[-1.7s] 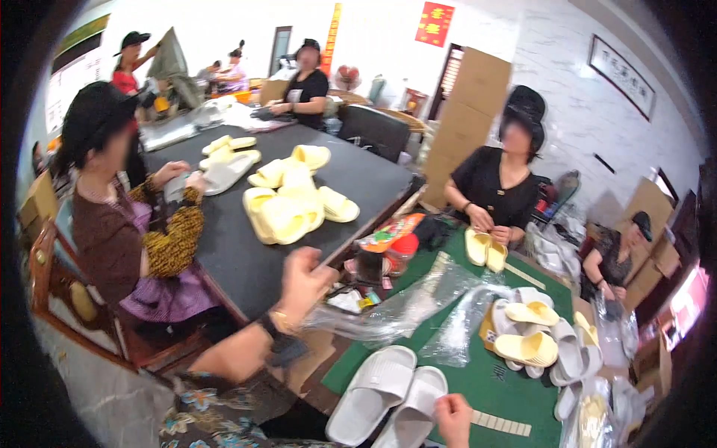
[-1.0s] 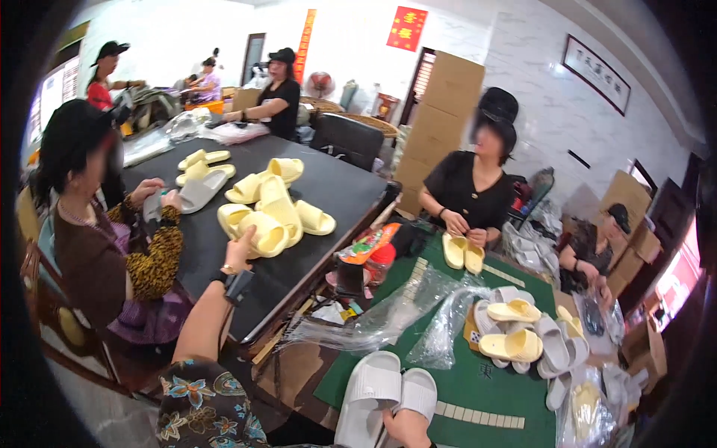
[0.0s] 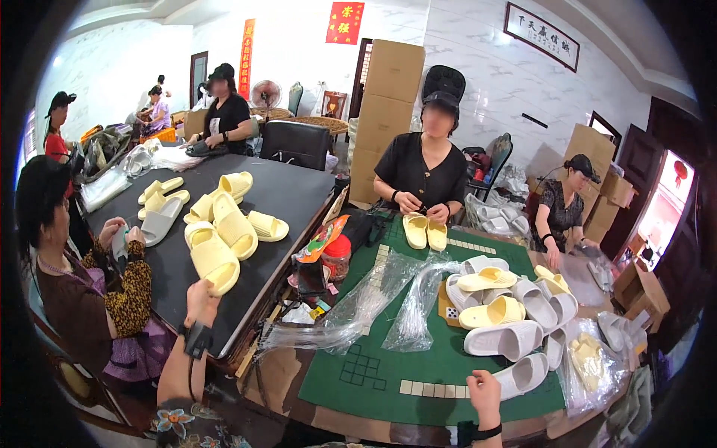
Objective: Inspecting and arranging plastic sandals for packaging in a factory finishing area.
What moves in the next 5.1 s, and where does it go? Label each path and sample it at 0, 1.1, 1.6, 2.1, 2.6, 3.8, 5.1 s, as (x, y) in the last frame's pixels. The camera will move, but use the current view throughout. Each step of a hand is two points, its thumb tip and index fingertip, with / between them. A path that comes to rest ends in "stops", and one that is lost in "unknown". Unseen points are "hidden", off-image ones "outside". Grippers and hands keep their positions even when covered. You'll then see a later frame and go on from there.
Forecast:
yellow sandal (left foot): (215, 263) (344, 402) (347, 398) stops
yellow sandal (right foot): (201, 237) (432, 391) (388, 398) (405, 399) (412, 397) (345, 412) (345, 412)
left hand: (209, 281)/(213, 274) (324, 373)/(332, 356) (330, 397)/(344, 374) (324, 392)/(324, 373) (299, 354)/(299, 340) (314, 347)/(311, 347) (341, 372)/(331, 373)
right hand: (472, 379)/(478, 373) (459, 375)/(448, 371) (414, 403)/(421, 382) (404, 409)/(412, 391) (401, 407)/(412, 390) (350, 356)/(347, 329) (347, 360)/(348, 340)

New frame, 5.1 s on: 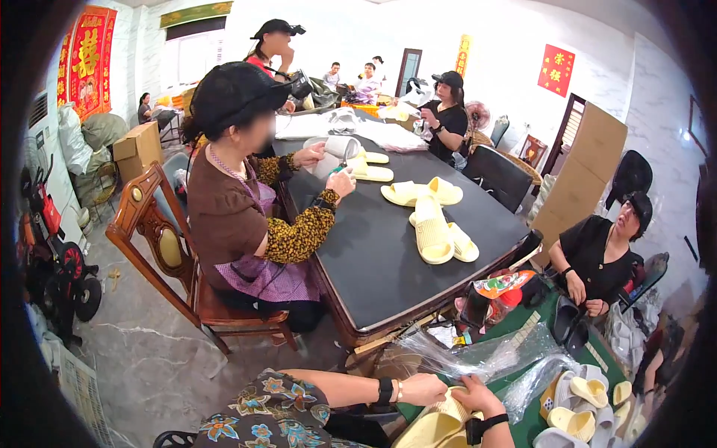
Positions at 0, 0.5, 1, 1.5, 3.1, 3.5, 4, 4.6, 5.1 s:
thin clear plastic tie: hidden (451, 358) (377, 240) (402, 296) (467, 399) (466, 414) (469, 401) (481, 293) (488, 372)
left hand: (444, 401)/(434, 396) (441, 367)/(438, 368) (356, 256)/(365, 260) (417, 337)/(427, 335) (464, 386)/(464, 390) (456, 423)/(451, 422) (463, 407)/(465, 402) (488, 310)/(490, 312) (478, 314)/(493, 307)
right hand: (452, 394)/(463, 379) (451, 397)/(465, 378) (449, 391)/(462, 376) (462, 386)/(468, 375) (472, 412)/(471, 406) (475, 407)/(472, 409) (471, 408)/(468, 410) (530, 425)/(524, 427) outside

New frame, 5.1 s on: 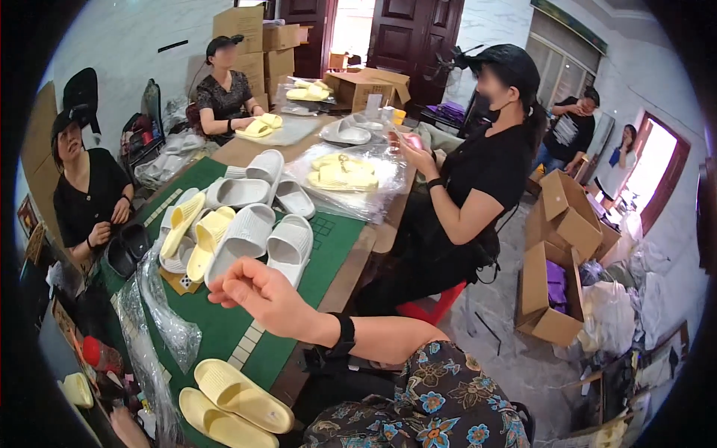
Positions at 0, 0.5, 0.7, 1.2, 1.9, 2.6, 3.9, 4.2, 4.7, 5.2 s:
yellow sandal (left foot): (224, 423) (224, 423) (224, 423) (224, 423) (224, 423) (224, 423) (238, 426) (229, 425) (225, 417) (231, 425)
yellow sandal (right foot): (243, 395) (243, 395) (243, 395) (243, 395) (243, 395) (243, 395) (245, 394) (243, 393) (258, 392) (259, 398)
thin clear plastic tie: (140, 427) (209, 413) (234, 428) (304, 441) (247, 411) (261, 422) (251, 401) (234, 366) (231, 394) (230, 396)
left hand: (114, 401)/(103, 385) (201, 417)/(217, 410) (204, 426)/(215, 417) outside (227, 421)/(237, 418) (279, 438)/(257, 428) (212, 423)/(209, 417) stops
right hand: (228, 283)/(222, 287) (211, 382)/(209, 390) (243, 407)/(248, 416) (286, 401)/(295, 401) (262, 393)/(246, 383) (270, 418)/(255, 408) (269, 416)/(264, 412) (272, 420)/(261, 414) (276, 427)/(266, 420) (272, 427)/(261, 418)

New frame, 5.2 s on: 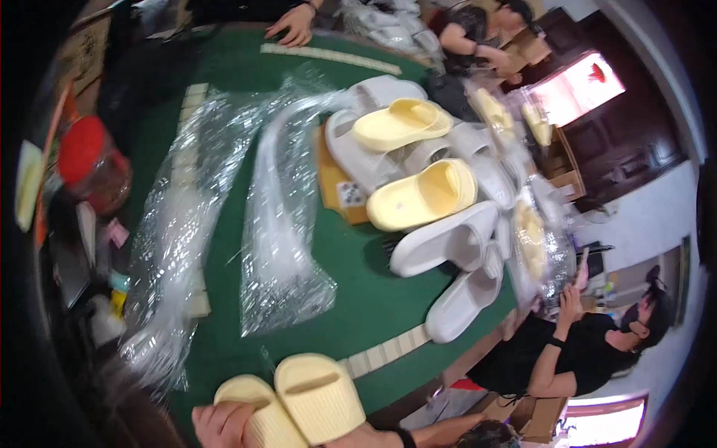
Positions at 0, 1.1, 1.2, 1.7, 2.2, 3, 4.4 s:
yellow sandal (left foot): (258, 414) outside stops
yellow sandal (right foot): (320, 401) (327, 399) (325, 395) (334, 411) (324, 400) outside outside
thin clear plastic tie: (268, 361) (291, 363) (291, 361) (298, 373) (286, 351) (297, 369) (300, 318)
left hand: (244, 417)/(253, 405) (288, 347)/(276, 337) (286, 345)/(277, 334) (287, 351)/(282, 343) (276, 329)/(267, 314) (285, 329)/(281, 321) (286, 332)/(284, 324)
right hand: (311, 439)/(303, 422) (304, 412)/(311, 397) (303, 409)/(310, 395) (320, 416)/(324, 403) (310, 399)/(309, 386) (338, 417)/(327, 403) (293, 310)/(293, 308)

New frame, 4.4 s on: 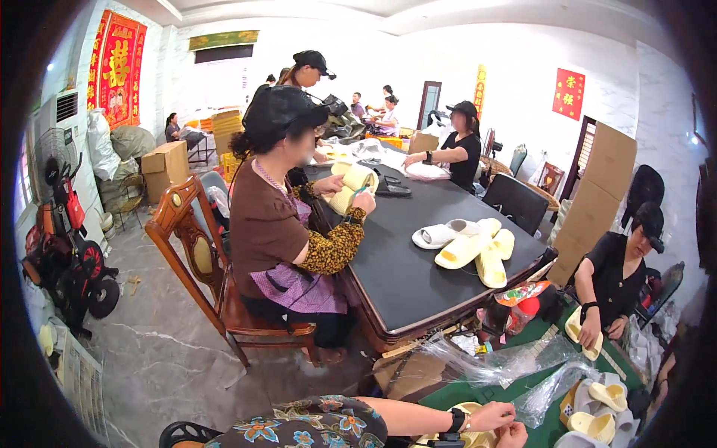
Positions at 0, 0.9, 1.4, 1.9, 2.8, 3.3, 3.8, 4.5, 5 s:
thin clear plastic tie: (510, 424) (504, 423) (503, 424) (495, 419) stops
left hand: (511, 415)/(509, 416) (505, 421)/(505, 421) (505, 417)/(503, 417) (498, 414)/(498, 414) (496, 418)/(496, 417) stops

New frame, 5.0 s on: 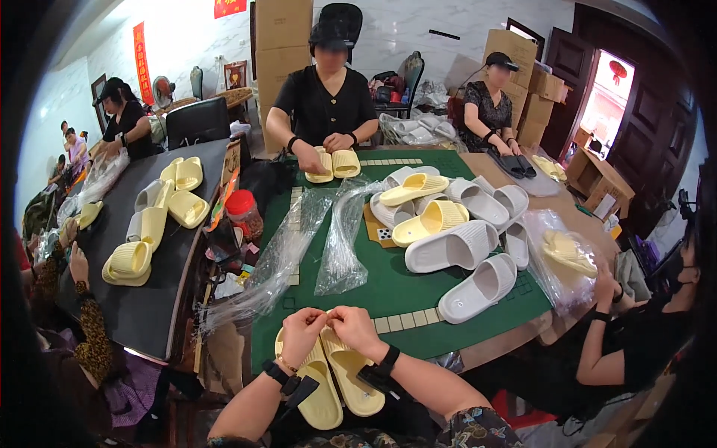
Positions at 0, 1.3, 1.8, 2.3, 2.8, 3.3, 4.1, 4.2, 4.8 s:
yellow sandal (left foot): (311, 381) (311, 381) (311, 381) (311, 369) (437, 244) (418, 256) stops
yellow sandal (right foot): (353, 371) (353, 371) (353, 371) (352, 352) (482, 266) (445, 300) stops
pale yellow ribbed sandal (left foot): (130, 260) (130, 260) (130, 260) (131, 255) (144, 257) (355, 366) (282, 341) (281, 343) (323, 364)
pale yellow ribbed sandal (right foot): (122, 276) (122, 276) (122, 276) (113, 269) (130, 249) (350, 317) (398, 305) (404, 311) (363, 353)
left hand: (324, 316)/(323, 315) (324, 318)/(324, 317) (197, 270)/(181, 256) (138, 272)/(134, 268) (132, 286)/(126, 274) (306, 396)/(313, 391) (250, 356)/(247, 331) (245, 354)/(244, 330) (307, 350)/(291, 330)
right hand: (332, 319)/(330, 317) (332, 322)/(329, 319) (363, 331)/(366, 331) (322, 356)/(340, 359) (416, 277)/(428, 287) (388, 289)/(367, 291) (449, 277)/(434, 274) (445, 279)/(432, 278) (388, 324)/(391, 310)

